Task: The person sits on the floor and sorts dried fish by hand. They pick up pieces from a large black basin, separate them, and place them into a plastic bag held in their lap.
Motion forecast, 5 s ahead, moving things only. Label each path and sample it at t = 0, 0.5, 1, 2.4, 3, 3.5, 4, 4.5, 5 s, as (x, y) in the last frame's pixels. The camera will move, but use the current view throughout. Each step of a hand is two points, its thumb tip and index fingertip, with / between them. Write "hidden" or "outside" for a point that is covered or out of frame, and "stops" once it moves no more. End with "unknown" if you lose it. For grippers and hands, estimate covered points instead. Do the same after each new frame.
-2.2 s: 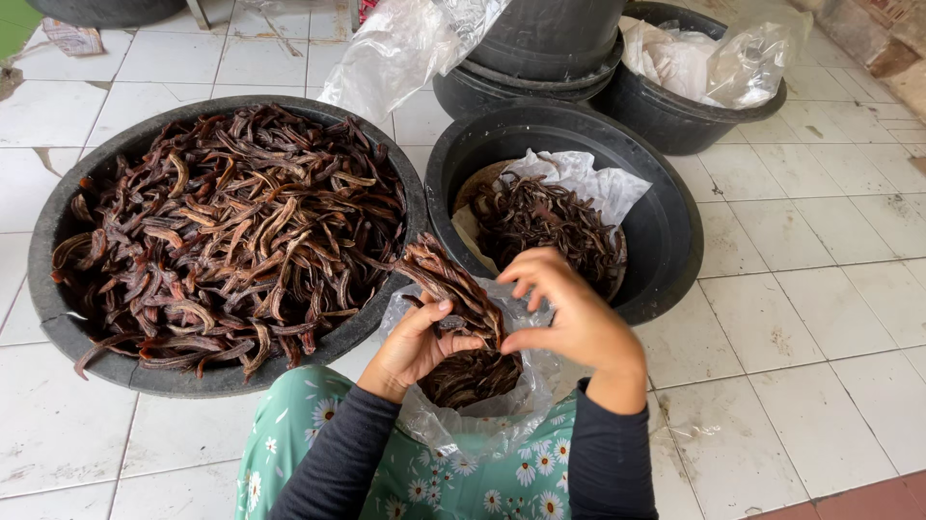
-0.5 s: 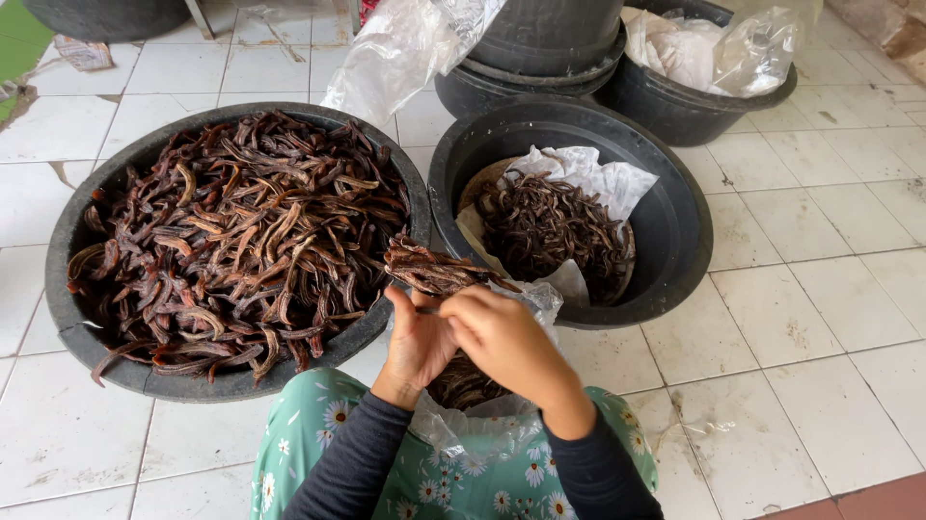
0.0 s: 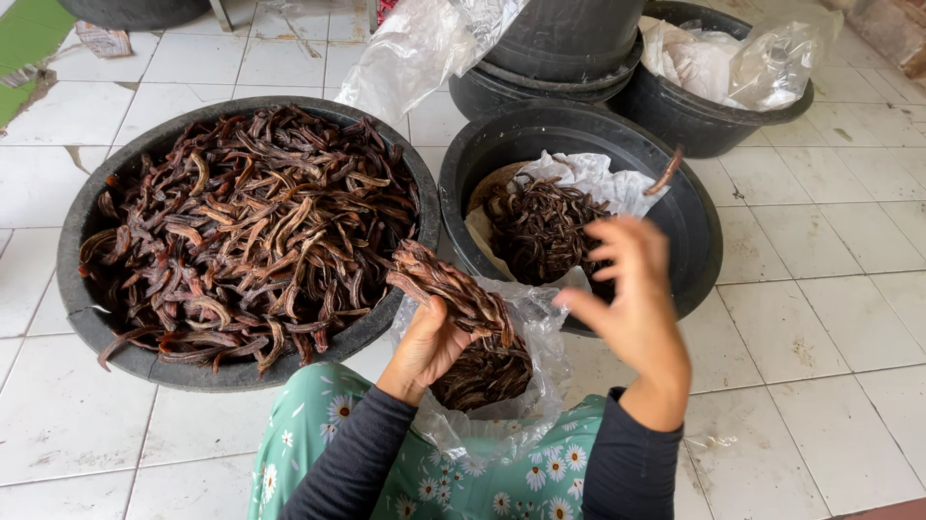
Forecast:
bunch of dried fish: (451, 289) (463, 322) (471, 310) (456, 296) (483, 314) (478, 312) (459, 301) (477, 323) (467, 294)
left hand: (433, 295)/(467, 278) (458, 349)/(500, 318) (484, 329)/(499, 306) (444, 286)/(467, 265) (490, 344)/(485, 273) (467, 304)/(479, 271) (447, 298)/(465, 259) (472, 316)/(497, 294) (478, 306)/(475, 275)
right hand: (563, 297)/(587, 235) (515, 308)/(517, 299) (574, 236)/(611, 191) (597, 231)/(655, 184) (485, 283)/(484, 276) (492, 278)/(484, 269) (483, 376)/(487, 318) (566, 245)/(570, 240) (479, 289)/(486, 272)

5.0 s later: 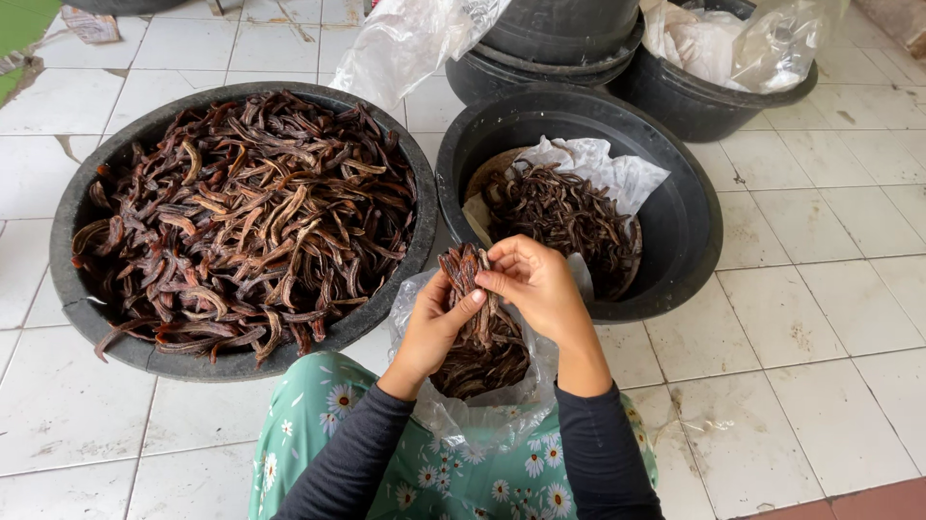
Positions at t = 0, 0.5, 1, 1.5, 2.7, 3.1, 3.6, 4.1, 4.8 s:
bunch of dried fish: (469, 285) (435, 274) (440, 273) (448, 290) (469, 294) (459, 280) (430, 273) (466, 295) (469, 290)
long brown dried fish: hidden hidden hidden hidden hidden (483, 278) (552, 272) (553, 264) hidden
left hand: (480, 296)/(477, 265) (408, 257)/(442, 238) (430, 277)/(438, 238) (447, 295)/(453, 247) (484, 312)/(475, 256) (453, 281)/(447, 243) (411, 258)/(426, 237) (483, 298)/(476, 266) (484, 307)/(468, 252)
right hand: (481, 279)/(488, 262) (599, 221)/(622, 193) (472, 295)/(465, 285) (585, 219)/(632, 178) (491, 282)/(492, 264) (494, 281)/(494, 273) (591, 263)/(591, 257) (579, 244)/(579, 231) (539, 253)/(550, 219)

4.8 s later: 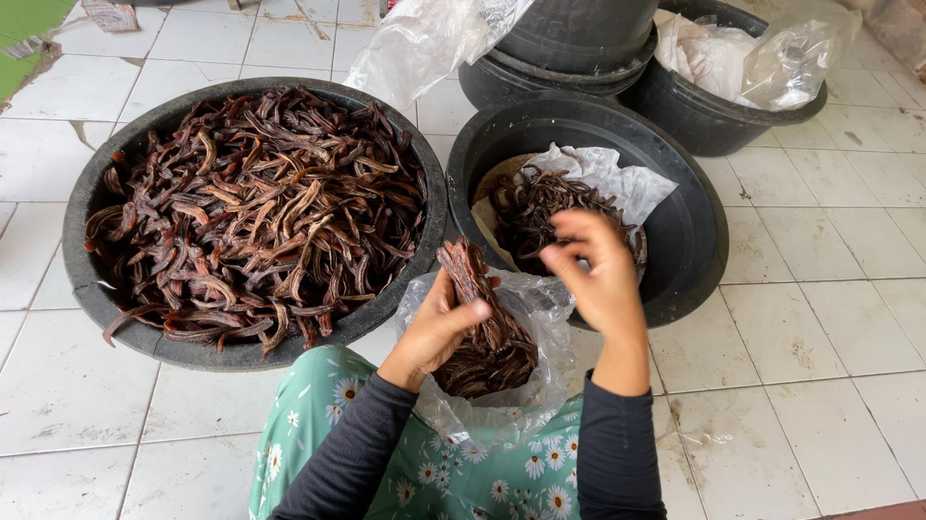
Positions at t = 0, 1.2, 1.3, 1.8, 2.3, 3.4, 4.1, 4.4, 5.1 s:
bunch of dried fish: (472, 289) (439, 273) (421, 264) (463, 285) (492, 316) (488, 298) (450, 268) (472, 284) (459, 277)
curved dried fish: hidden (504, 297) (538, 321) hidden hidden hidden hidden hidden hidden
brown dried fish: hidden hidden hidden hidden hidden hidden (487, 297) (572, 210) hidden
left hand: (486, 306)/(471, 250) (439, 285)/(436, 235) (416, 273)/(415, 229) (458, 292)/(464, 251) (493, 369)/(509, 277) (492, 354)/(501, 271) (476, 309)/(451, 239) (484, 331)/(475, 248) (475, 321)/(469, 245)
right hand: (543, 253)/(556, 219) (530, 301)/(533, 285) (564, 297)/(565, 292) (487, 348)/(484, 291) (550, 259)/(549, 254) (555, 236)/(555, 232) (499, 295)/(497, 292) (587, 213)/(597, 204) (490, 322)/(488, 316)

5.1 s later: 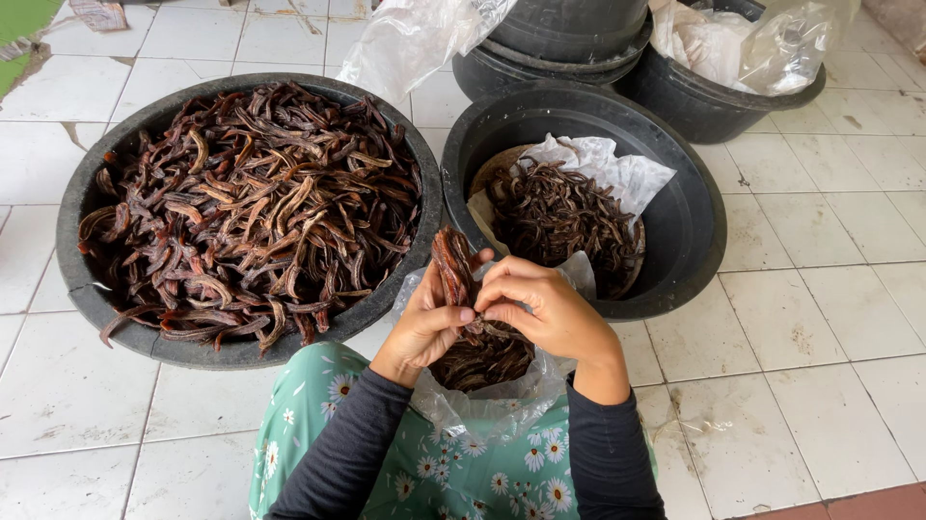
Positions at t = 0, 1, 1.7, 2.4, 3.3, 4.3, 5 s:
bunch of dried fish: (456, 270) (466, 282) (467, 270) (477, 278) (473, 274) (442, 262) (480, 302)
left hand: (472, 314)/(466, 237) (486, 342)/(472, 237) (471, 295)/(468, 238) (486, 292)/(484, 255) (477, 287)/(481, 252) (469, 296)/(451, 240) (481, 345)/(496, 270)
right hand: (486, 315)/(484, 309) (504, 266)/(505, 268) (508, 272)/(504, 269) (492, 260)/(489, 243) (488, 270)/(487, 253) (483, 291)/(475, 280) (569, 218)/(556, 214)

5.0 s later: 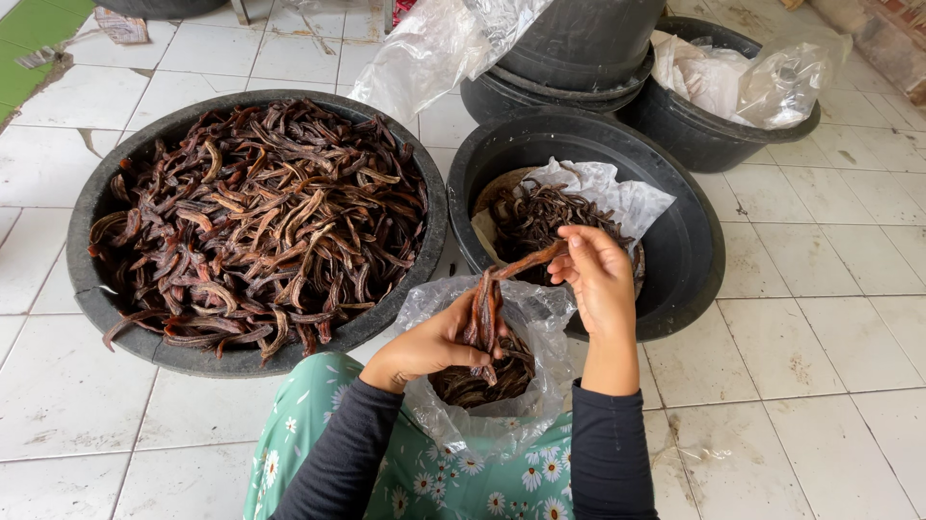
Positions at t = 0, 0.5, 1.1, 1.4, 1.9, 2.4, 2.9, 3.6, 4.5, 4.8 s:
bunch of dried fish: (485, 318) (470, 287) (448, 273) (457, 293) (291, 267) (368, 281) (400, 289) (397, 290) (384, 278) (388, 281)
small dried fish: hidden hidden hidden (487, 301) (488, 275) hidden hidden hidden hidden hidden
left hand: (485, 360)/(501, 288) (480, 316)/(476, 259) (466, 301)/(454, 251) (462, 319)/(467, 271) (312, 275)/(302, 244) (391, 310)/(364, 260) (411, 319)/(386, 265) (405, 312)/(384, 255) (395, 290)/(372, 258) (394, 288)/(376, 260)
right hand: (573, 239)/(561, 235) (545, 247)/(563, 219) (479, 329)/(475, 297) (505, 289)/(501, 284) (481, 259)/(475, 248) (371, 303)/(378, 276) (410, 309)/(412, 282) (405, 291)/(400, 265) (398, 275)/(393, 263) (402, 273)/(393, 262)

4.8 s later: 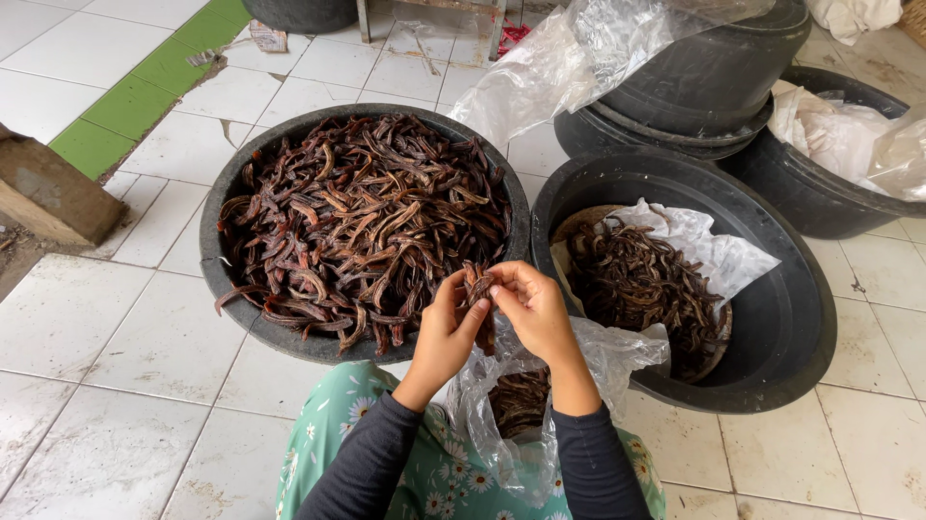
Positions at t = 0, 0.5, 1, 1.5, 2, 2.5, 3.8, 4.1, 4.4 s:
bunch of dried fish: (479, 293) (479, 289) (438, 271) (409, 270) (425, 265) (454, 272) (467, 293) (477, 320) (407, 258)
reddish dried fish: hidden hidden (486, 271) (513, 289) (490, 308) hidden hidden hidden hidden
slender red dried fish: hidden hidden hidden hidden hidden hidden hidden (571, 266) (555, 318)
left hand: (484, 301)/(471, 272) (471, 290)/(468, 268) (420, 273)/(419, 258) (414, 268)/(396, 242) (427, 270)/(421, 252) (466, 289)/(456, 261) (476, 310)/(480, 281) (476, 345)/(493, 306) (407, 267)/(397, 244)
right hand: (494, 288)/(487, 276) (508, 277)/(499, 272) (509, 275)/(504, 271) (521, 279)/(510, 258) (486, 279)/(472, 259) (487, 303)/(481, 285) (496, 302)/(493, 292) (601, 258)/(597, 248) (562, 289)/(559, 279)

